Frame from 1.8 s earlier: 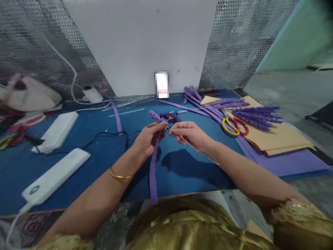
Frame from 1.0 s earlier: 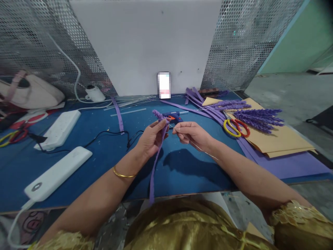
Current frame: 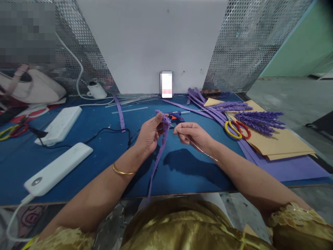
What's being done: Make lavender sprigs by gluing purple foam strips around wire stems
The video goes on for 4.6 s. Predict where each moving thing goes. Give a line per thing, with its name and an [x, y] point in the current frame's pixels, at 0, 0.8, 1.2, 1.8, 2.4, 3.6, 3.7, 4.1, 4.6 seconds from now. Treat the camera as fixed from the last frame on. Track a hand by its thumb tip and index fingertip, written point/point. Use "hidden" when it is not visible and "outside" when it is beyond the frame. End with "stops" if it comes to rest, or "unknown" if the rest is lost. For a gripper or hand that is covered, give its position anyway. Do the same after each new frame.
blue hot glue gun: [175, 116] [175, 116] [175, 116] [175, 116] [175, 116] [201, 119] [193, 128] [189, 132] [187, 132]
left hand: [166, 113]/[166, 117] [173, 119]/[171, 121] [173, 120]/[172, 123] [174, 123]/[170, 126] [172, 123]/[170, 124] [167, 119]/[165, 120] [167, 119]/[165, 120] [170, 121]/[168, 121] [171, 121]/[169, 122]
right hand: [176, 130]/[175, 134] [178, 128]/[176, 132] [176, 129]/[175, 134] [168, 148]/[167, 146] [190, 112]/[189, 115] [196, 126]/[194, 128] [190, 133]/[190, 134] [185, 138]/[191, 139] [184, 138]/[192, 139]

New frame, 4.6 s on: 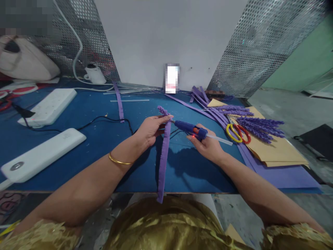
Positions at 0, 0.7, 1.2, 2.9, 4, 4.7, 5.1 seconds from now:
wire stem wrapped with a trailing purple foam strip: [168, 122] [168, 122] [167, 121] [165, 119] [176, 122] [185, 130] [190, 129]
blue hot glue gun: [192, 130] [192, 131] [192, 131] [201, 126] [193, 120] [188, 116] [188, 116]
left hand: [175, 116]/[172, 117] [175, 116]/[172, 117] [174, 115]/[171, 116] [169, 114]/[168, 114] [183, 120]/[181, 121] [190, 131]/[185, 135] [189, 125]/[189, 138]
right hand: [187, 136]/[195, 137] [187, 137]/[194, 138] [186, 138]/[194, 139] [195, 131]/[194, 133] [199, 116]/[195, 115] [186, 130]/[182, 124] [192, 127]/[185, 121]

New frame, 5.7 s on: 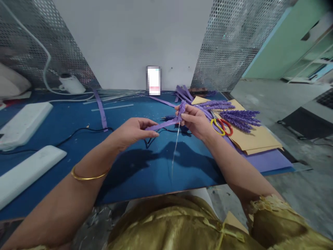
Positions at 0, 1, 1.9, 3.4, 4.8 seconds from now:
wire stem wrapped with a trailing purple foam strip: [180, 118] [177, 123] [176, 120] [176, 129] [177, 126]
left hand: [162, 135]/[161, 129] [157, 122]/[165, 127] [171, 115]/[171, 119] [173, 127]/[168, 128] [175, 124]/[176, 126]
right hand: [180, 116]/[177, 110] [179, 123]/[179, 117] [178, 123]/[179, 116] [178, 130]/[177, 126] [175, 126]/[179, 124]

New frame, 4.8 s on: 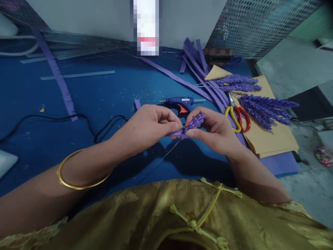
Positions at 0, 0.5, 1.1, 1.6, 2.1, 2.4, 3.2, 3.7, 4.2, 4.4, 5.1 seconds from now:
wire stem wrapped with a trailing purple foam strip: [185, 132] [185, 125] [175, 100] [179, 99] [188, 96] [183, 100] [186, 110] [184, 111] [182, 112] [182, 113] [183, 110]
left hand: [182, 127]/[184, 131] [180, 133]/[182, 120] [178, 104]/[168, 93] [184, 103]/[175, 97] [183, 119]/[175, 116] [193, 108]/[180, 108] [188, 117]/[186, 117] [190, 119]/[184, 117] [189, 117]/[184, 119] [189, 118]/[185, 118] [193, 124]/[184, 118]
right hand: [184, 133]/[188, 127] [181, 129]/[189, 120] [176, 133]/[173, 135] [188, 121]/[179, 122] [203, 112]/[193, 116] [195, 117]/[188, 122] [194, 120]/[190, 115] [198, 117]/[189, 114] [196, 122]/[186, 114] stops

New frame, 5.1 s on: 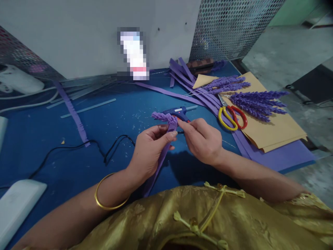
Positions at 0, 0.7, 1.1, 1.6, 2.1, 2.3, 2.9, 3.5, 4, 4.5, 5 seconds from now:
wire stem wrapped with a trailing purple foam strip: [172, 122] [169, 127] [168, 128] [169, 127] [171, 127] [172, 127] [175, 123] [173, 127] [172, 128] [165, 125] [165, 123]
left hand: [181, 133]/[175, 128] [177, 130]/[172, 131] [176, 128]/[171, 133] [173, 128]/[172, 134] [175, 129]/[176, 131] [176, 130]/[177, 130] [177, 129]/[176, 132] [180, 133]/[177, 133] [179, 134]/[177, 134] [174, 126]/[171, 131] [171, 125]/[171, 130]
right hand: [184, 131]/[174, 124] [181, 135]/[172, 132] [179, 137]/[170, 133] [181, 130]/[173, 130] [177, 130]/[177, 130] [176, 131]/[176, 131] [178, 126]/[180, 126] [183, 128]/[178, 131] [181, 130]/[175, 130] [180, 135]/[167, 127] [173, 133]/[174, 136]

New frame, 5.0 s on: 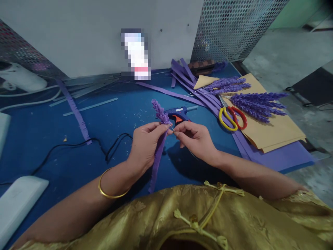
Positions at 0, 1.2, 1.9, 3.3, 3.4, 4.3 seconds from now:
left hand: [172, 125]/[172, 129] [175, 121]/[170, 120] [164, 121]/[165, 118] [162, 118]/[154, 138] [156, 116]/[153, 139] unknown

